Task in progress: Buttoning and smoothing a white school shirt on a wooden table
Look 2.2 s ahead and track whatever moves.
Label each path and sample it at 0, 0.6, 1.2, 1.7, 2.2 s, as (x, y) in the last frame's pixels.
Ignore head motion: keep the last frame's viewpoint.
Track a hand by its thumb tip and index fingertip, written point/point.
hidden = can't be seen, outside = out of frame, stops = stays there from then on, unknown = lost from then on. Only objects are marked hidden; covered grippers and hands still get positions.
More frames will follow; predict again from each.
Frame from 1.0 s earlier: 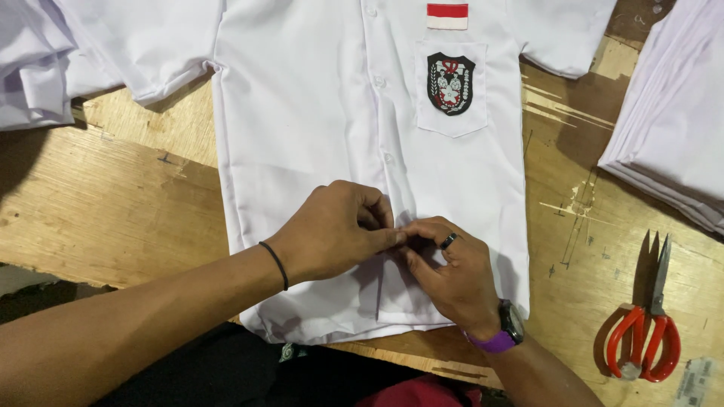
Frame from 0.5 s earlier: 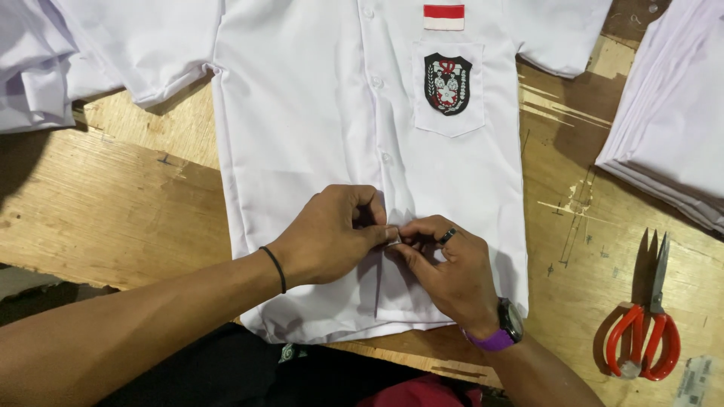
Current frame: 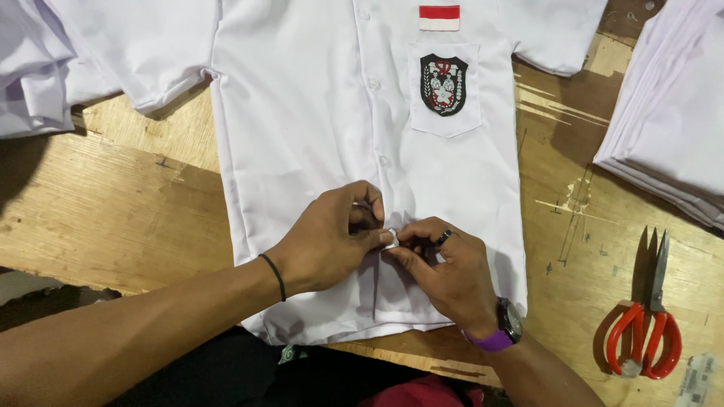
left hand: (389, 235)/(386, 223) (389, 236)/(384, 214) (384, 254)/(390, 222) (386, 219)/(389, 191) (339, 6)/(325, 5)
right hand: (390, 245)/(401, 237) (407, 238)/(402, 239) (399, 242)/(399, 245) (371, 288)/(409, 251) (402, 331)/(392, 295)

